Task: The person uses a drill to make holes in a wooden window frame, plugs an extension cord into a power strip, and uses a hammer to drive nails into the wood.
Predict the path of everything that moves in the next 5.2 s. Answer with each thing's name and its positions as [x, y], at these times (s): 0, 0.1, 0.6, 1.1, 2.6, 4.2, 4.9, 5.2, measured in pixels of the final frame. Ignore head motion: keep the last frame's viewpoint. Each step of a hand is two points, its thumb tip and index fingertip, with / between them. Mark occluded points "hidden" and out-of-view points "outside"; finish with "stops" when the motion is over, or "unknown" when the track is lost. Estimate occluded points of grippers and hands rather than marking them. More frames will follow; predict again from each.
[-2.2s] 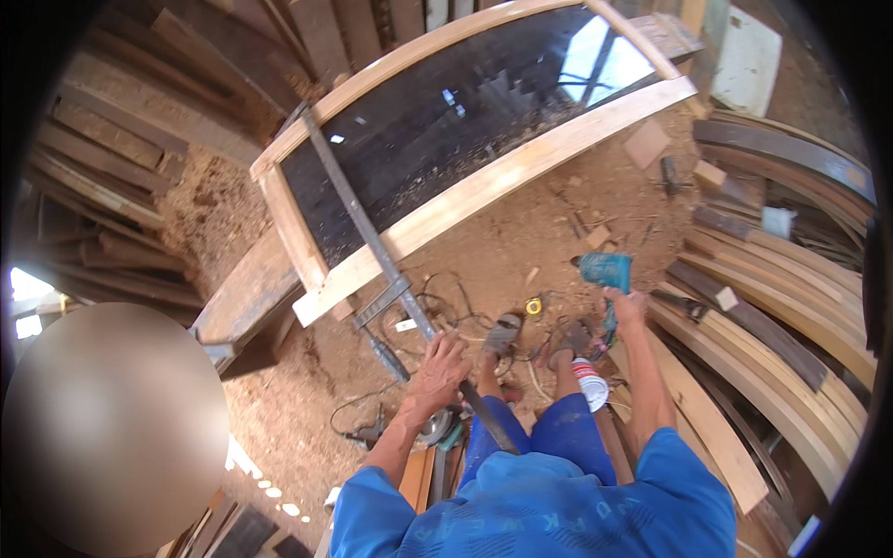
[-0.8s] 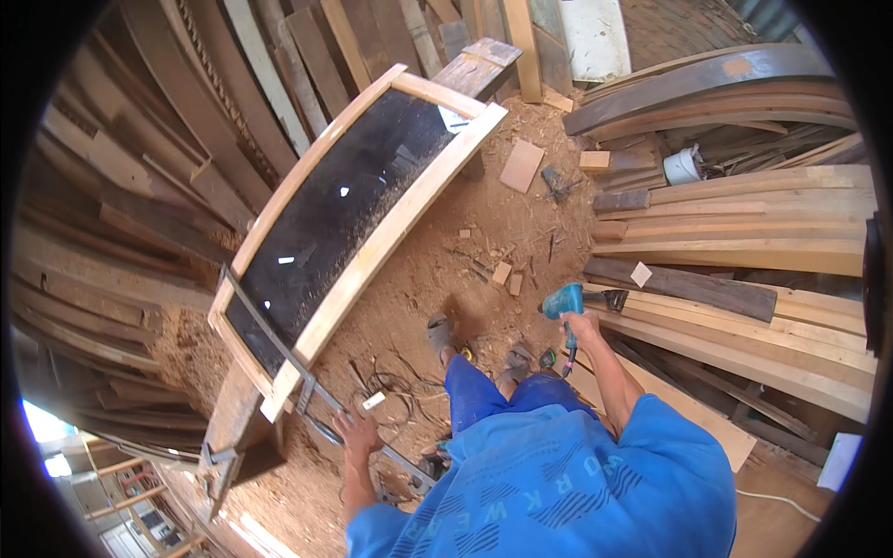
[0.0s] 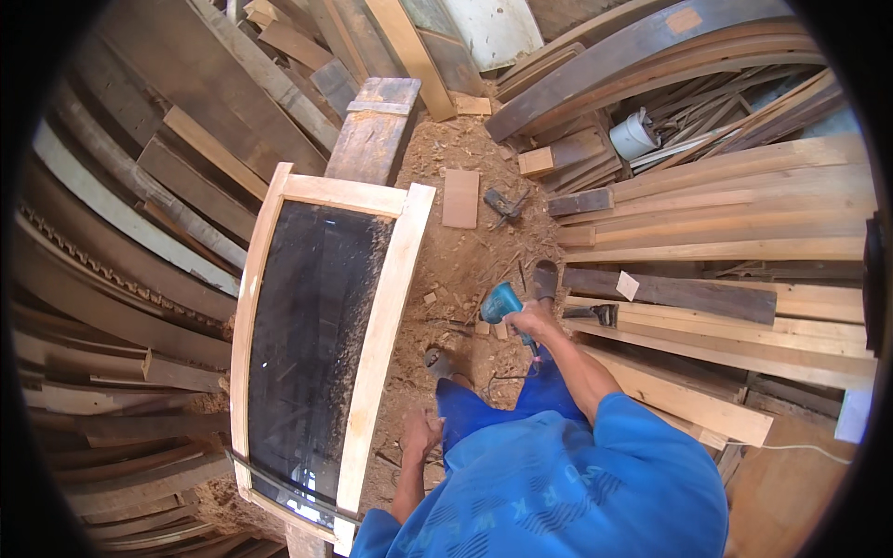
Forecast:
teal electric drill: [502, 304] [502, 295] [475, 281] [481, 286] stops
left hand: [442, 417]/[427, 410] [454, 412]/[437, 403] [482, 409]/[456, 400] [468, 405]/[443, 391] [464, 388]/[437, 381] [401, 380]/[407, 364] [328, 451]/[335, 450] [364, 457]/[359, 453]
right hand: [507, 319]/[516, 324] [502, 308]/[511, 316] [478, 293]/[481, 295] [501, 288]/[503, 290] [531, 273]/[533, 277] [414, 388]/[420, 373] [333, 438]/[333, 433] [346, 416]/[345, 411]

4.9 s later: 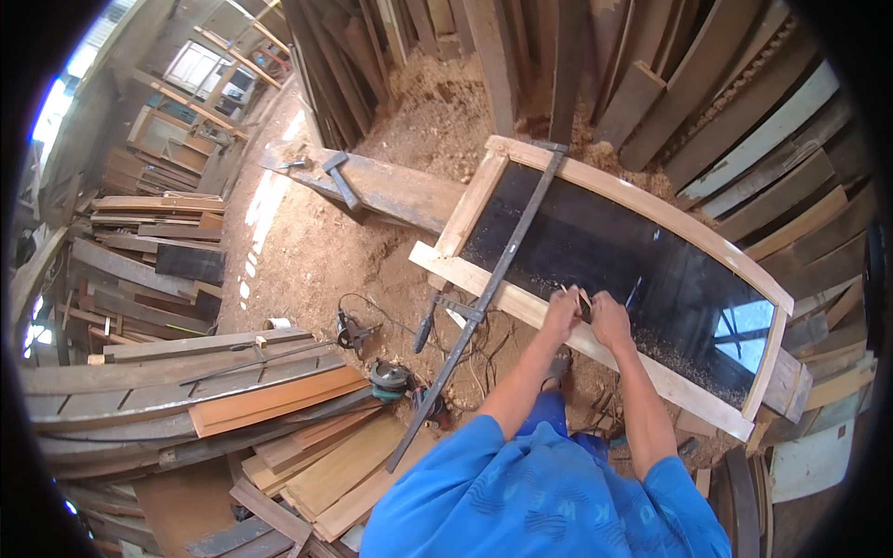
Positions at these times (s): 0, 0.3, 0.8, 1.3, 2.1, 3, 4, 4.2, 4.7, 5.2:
small wooden peg: hidden [561, 325] [561, 421] hidden hidden hidden hidden [404, 447] [399, 278] [394, 214]
left hand: [575, 289]/[576, 298] [568, 332]/[563, 319] [562, 432]/[565, 420] [500, 472]/[497, 475] [399, 421]/[399, 418] [426, 420]/[428, 424] [412, 458]/[410, 466] [402, 447]/[399, 453] [398, 289]/[402, 289] [395, 217]/[398, 217]
right hand: [596, 305]/[597, 302] [617, 327]/[618, 324] [587, 440]/[584, 438] [640, 444]/[641, 446] [536, 363]/[536, 358] [470, 345]/[470, 348] [457, 358]/[463, 362] [459, 361]/[467, 365] [466, 361]/[476, 368] [410, 294]/[419, 291]

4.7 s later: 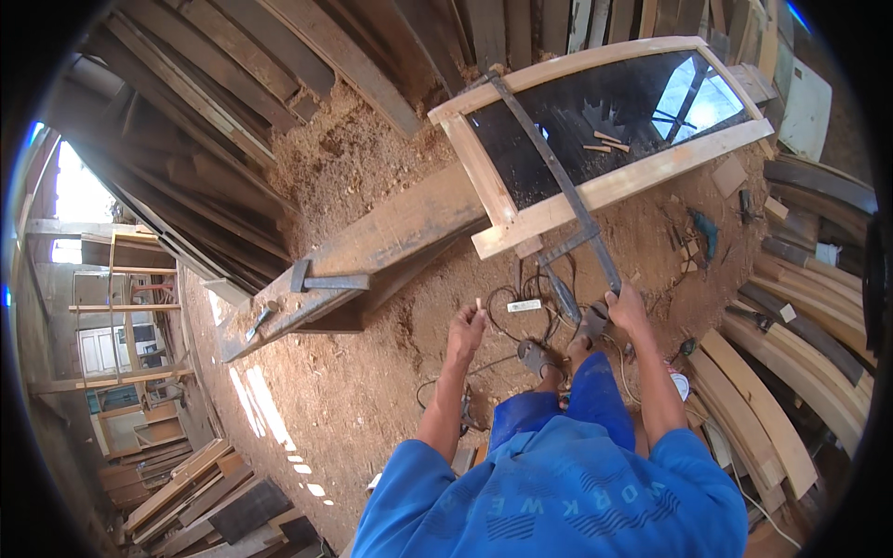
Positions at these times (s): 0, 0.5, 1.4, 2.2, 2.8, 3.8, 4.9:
wooden-handled hammer: hidden hidden hidden hidden [468, 305] [483, 140] [467, 108]
small wooden peg: [477, 304] [414, 254] [370, 262] [382, 245] [403, 232] [446, 112] [453, 119]
left hand: [488, 313]/[489, 311] [419, 255]/[421, 254] [388, 256]/[387, 253] [388, 245]/[388, 239] [406, 241]/[404, 234] [452, 118]/[451, 117] [461, 131]/[465, 130]
right hand: [611, 293]/[620, 290] [520, 288]/[520, 281] [538, 276]/[545, 274] [530, 301]/[538, 303] [484, 336]/[488, 344] [481, 159]/[490, 160] [465, 122]/[478, 110]

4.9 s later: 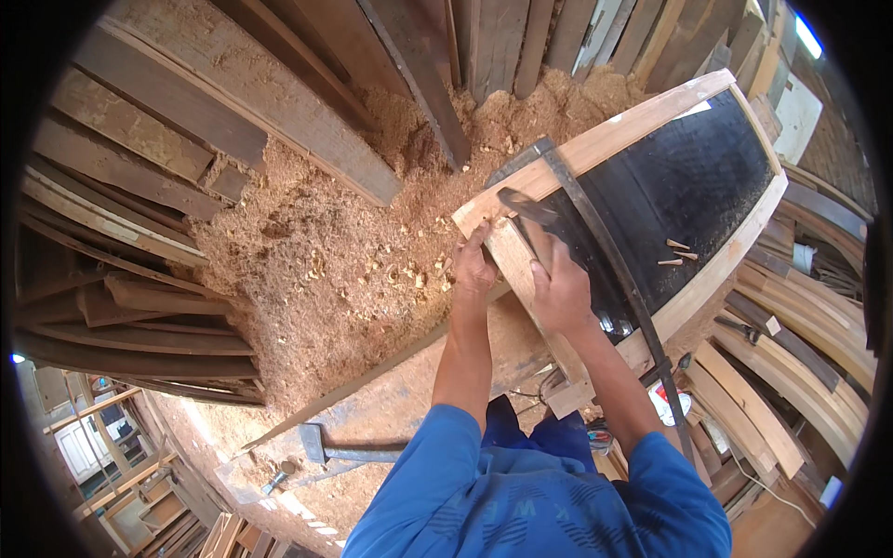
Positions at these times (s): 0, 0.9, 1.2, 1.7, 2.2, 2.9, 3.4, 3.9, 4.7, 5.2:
wooden-handled hammer: [534, 230] [533, 236] [535, 238] [544, 219] [526, 230] [655, 216] [686, 240] [634, 359] [671, 419] [618, 395]
small wooden peg: [685, 254] [685, 254] [685, 254] [685, 254] [685, 254] [685, 254] [685, 254] [596, 382] [573, 350] [573, 370]
left hand: [485, 223]/[485, 216] [482, 223]/[476, 217] [484, 224]/[482, 218] [484, 224]/[479, 219] [483, 220]/[478, 219] [476, 227]/[460, 217] [567, 308]/[567, 283] [596, 394]/[610, 389] [581, 356]/[580, 349] [549, 373]/[535, 365]
right hand: [537, 260]/[550, 233] [538, 265]/[550, 255] [535, 258]/[550, 253] [538, 255]/[555, 254] [535, 259]/[553, 260] [650, 253]/[666, 254] [682, 283]/[693, 280] [623, 403]/[622, 394] [648, 454]/[650, 431] [604, 428]/[613, 425]

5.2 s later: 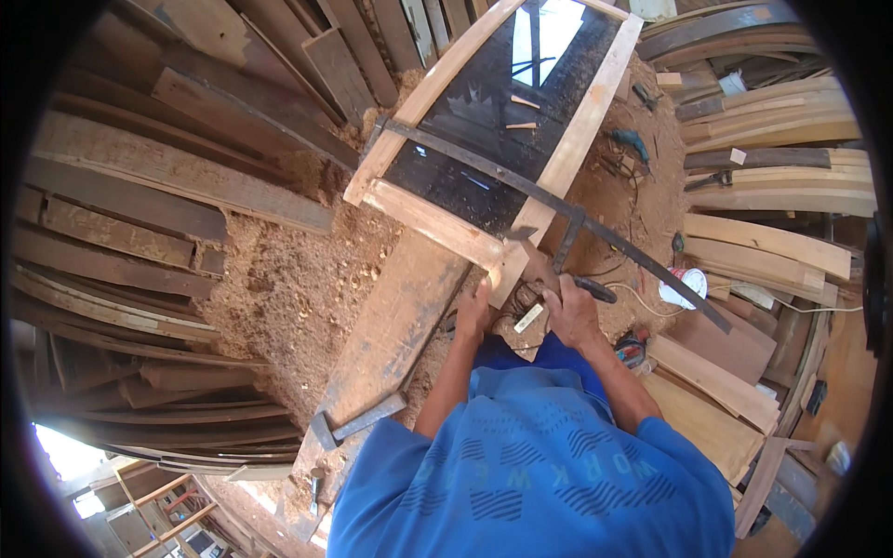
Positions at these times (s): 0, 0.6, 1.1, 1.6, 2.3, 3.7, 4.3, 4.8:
wooden-handled hammer: [537, 261] [554, 287] [538, 265] [530, 268] [594, 236] [583, 252] [558, 268] [529, 283]
small wooden peg: [522, 126] [522, 126] [522, 126] [522, 126] [522, 126] [486, 248] [495, 261] [492, 273]
left hand: [489, 287]/[481, 291] [493, 267]/[497, 278] [491, 265]/[494, 274] [492, 268]/[496, 274] [480, 227]/[474, 220] [483, 251]/[481, 248] [498, 266]/[494, 261] [474, 289]/[472, 291]
right hand: [546, 298]/[556, 293] [549, 307]/[560, 292] [539, 301]/[550, 293] [539, 298]/[554, 294] [586, 267]/[591, 272] [570, 290]/[573, 297] [549, 312]/[559, 313] [536, 314]/[551, 313]

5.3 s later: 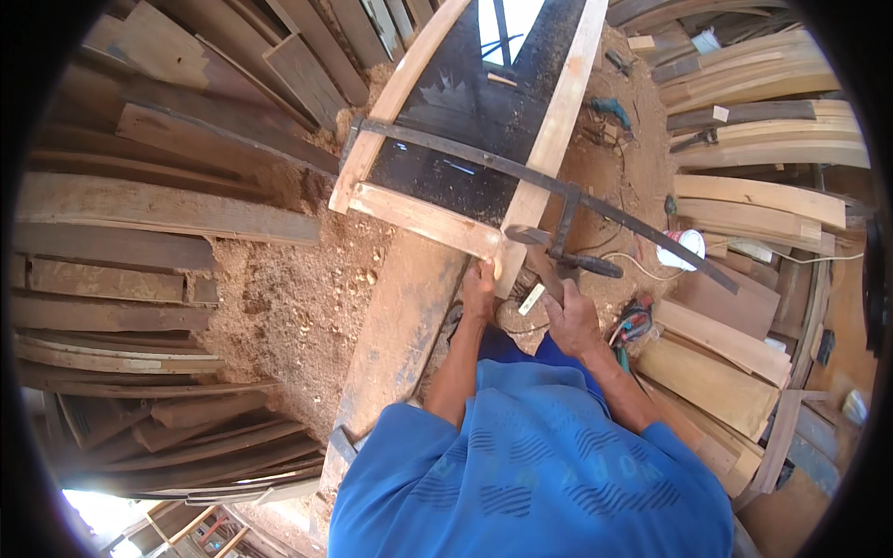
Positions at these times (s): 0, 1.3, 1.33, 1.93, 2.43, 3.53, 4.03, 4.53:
wooden-handled hammer: [541, 261] [548, 283] [534, 275] [533, 119] [492, 82] [412, 173] [377, 173] [365, 179]
small wooden peg: [501, 80] [501, 80] [501, 80] [501, 80] hidden [348, 198] [356, 197] [363, 210]
left hand: [488, 261]/[496, 268] [492, 260]/[503, 267] [492, 261]/[503, 268] [480, 260]/[490, 252] [480, 266]/[476, 267] [350, 199]/[351, 200] [358, 199]/[356, 200] [342, 222]/[349, 225]
right hand: [548, 301]/[560, 295] [548, 297]/[561, 291] [548, 297]/[560, 291] [555, 147]/[563, 139] [517, 91]/[522, 85] [422, 204]/[437, 200] [393, 193]/[392, 174] [365, 199]/[357, 173]

